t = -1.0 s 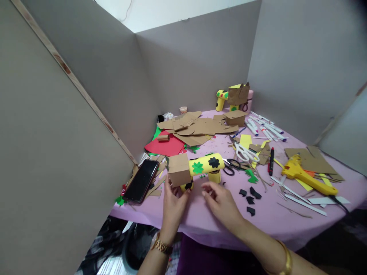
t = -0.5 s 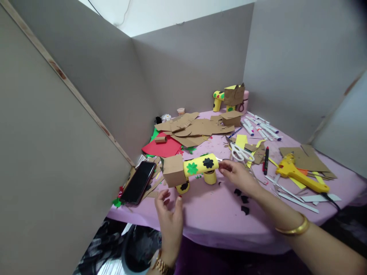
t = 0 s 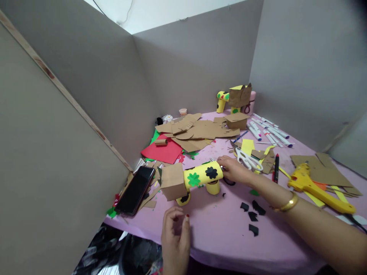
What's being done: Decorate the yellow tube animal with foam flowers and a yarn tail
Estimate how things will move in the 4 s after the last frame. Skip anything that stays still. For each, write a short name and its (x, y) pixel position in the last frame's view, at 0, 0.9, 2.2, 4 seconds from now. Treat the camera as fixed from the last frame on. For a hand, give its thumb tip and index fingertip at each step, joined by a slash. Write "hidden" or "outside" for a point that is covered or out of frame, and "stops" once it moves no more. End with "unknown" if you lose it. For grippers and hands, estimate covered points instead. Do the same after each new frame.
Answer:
yellow tube animal with cardboard head: (194, 179) (192, 171) (172, 187) (192, 180)
small green foam piece: hidden hidden (206, 177) (200, 216)
left hand: (188, 220)/(188, 217) (192, 177)/(197, 174) (165, 186)/(170, 178) (204, 220)/(202, 219)
right hand: (220, 173)/(214, 174) (228, 183)/(220, 179) (220, 182)/(211, 177) (311, 214)/(308, 216)

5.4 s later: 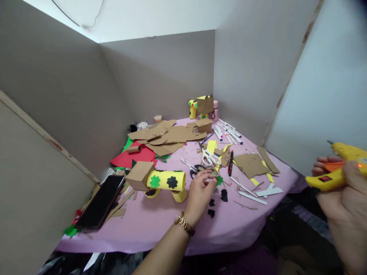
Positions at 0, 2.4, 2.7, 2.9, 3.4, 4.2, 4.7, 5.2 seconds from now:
yellow hot glue gun: (344, 168) hidden (240, 242) (258, 198) (247, 170) (248, 177) stops
green foam flower: (219, 180) (197, 214) (195, 214) (191, 212) (184, 209) (186, 213) (180, 202) (180, 200)
left hand: (216, 180)/(220, 181) (191, 213)/(194, 216) (190, 216)/(189, 217) (185, 215)/(185, 213) (178, 212)/(178, 212) (181, 216)/(176, 211) (174, 206)/(175, 206) (173, 201)/(176, 201)

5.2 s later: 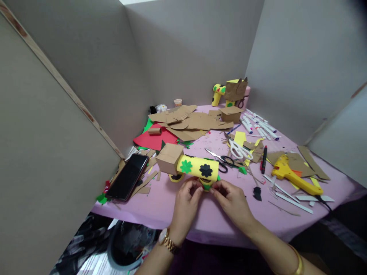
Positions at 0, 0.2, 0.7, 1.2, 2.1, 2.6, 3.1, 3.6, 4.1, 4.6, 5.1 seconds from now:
left hand: (201, 187)/(204, 188) (201, 188)/(204, 187) (200, 187)/(202, 187) (203, 188)/(199, 179) (208, 191)/(207, 179) (207, 192)/(209, 182) (209, 193)/(210, 181) (202, 199)/(200, 182) (160, 169)/(152, 149) (159, 167)/(147, 150) (179, 174)/(185, 164)
right hand: (212, 188)/(211, 192) (212, 188)/(213, 191) (212, 188)/(215, 185) (213, 187)/(214, 184) (215, 190)/(215, 184) (214, 189)/(210, 181) (214, 189)/(210, 185) (218, 188)/(213, 178) (222, 193)/(221, 180) (196, 179)/(188, 171) (195, 175)/(187, 168)

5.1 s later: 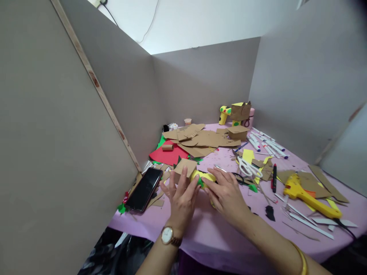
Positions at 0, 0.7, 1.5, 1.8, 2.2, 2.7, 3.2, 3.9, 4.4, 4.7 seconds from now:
yellow tube animal with cardboard head: (200, 180) (202, 181) (202, 181) (202, 181) (203, 181) (198, 169) (206, 186) (204, 191) (208, 188) (208, 187)
green foam flower: (218, 205) (218, 205) (218, 205) (218, 205) (219, 205) (217, 177) hidden hidden hidden hidden
left hand: (194, 186)/(199, 177) (199, 183)/(202, 169) (201, 191)/(191, 164) (180, 182)/(169, 157) (184, 184)/(179, 156) (188, 180)/(163, 165) (209, 203)/(173, 194) (212, 225)/(191, 205) (206, 211)/(214, 203) (206, 209)/(214, 202)
right hand: (208, 187)/(201, 181) (222, 175)/(220, 165) (227, 179)/(224, 165) (247, 191)/(241, 181) (249, 197)/(242, 190) (246, 200)/(239, 193) (226, 216)/(219, 204) (223, 213)/(218, 196) (223, 205)/(220, 211) (225, 203)/(222, 209)

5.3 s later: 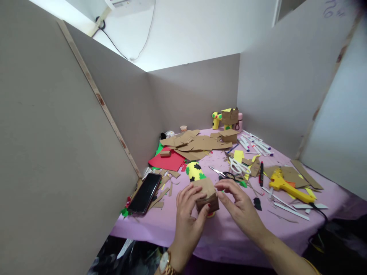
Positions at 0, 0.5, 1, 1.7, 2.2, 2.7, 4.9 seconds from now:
left hand: (206, 206)/(206, 196) (193, 203)/(184, 185) (201, 201)/(206, 196) (201, 201)/(207, 196) (205, 218)/(187, 193) (197, 205)/(181, 183) (181, 166)/(189, 165)
right hand: (219, 193)/(215, 189) (211, 209)/(210, 179) (213, 196)/(210, 198) (214, 195)/(211, 197) (215, 208)/(216, 182) (211, 209)/(211, 177) (196, 208)/(220, 182)

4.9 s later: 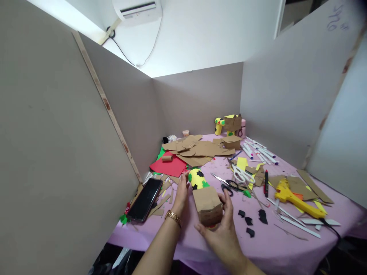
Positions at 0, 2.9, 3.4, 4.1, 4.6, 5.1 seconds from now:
yellow tube animal with cardboard head: (202, 191) hidden hidden (214, 177) (205, 190) (204, 190)
green foam flower: hidden hidden hidden (221, 193) (215, 209) (215, 210)
black yarn bundle: (165, 140) (165, 140) (168, 137) (166, 133) (167, 215) (189, 238)
left hand: (184, 173)/(192, 171) (170, 142)/(168, 140) (167, 137)/(165, 136) (161, 134)/(159, 132) (156, 215)/(152, 209) (174, 232)/(173, 222)

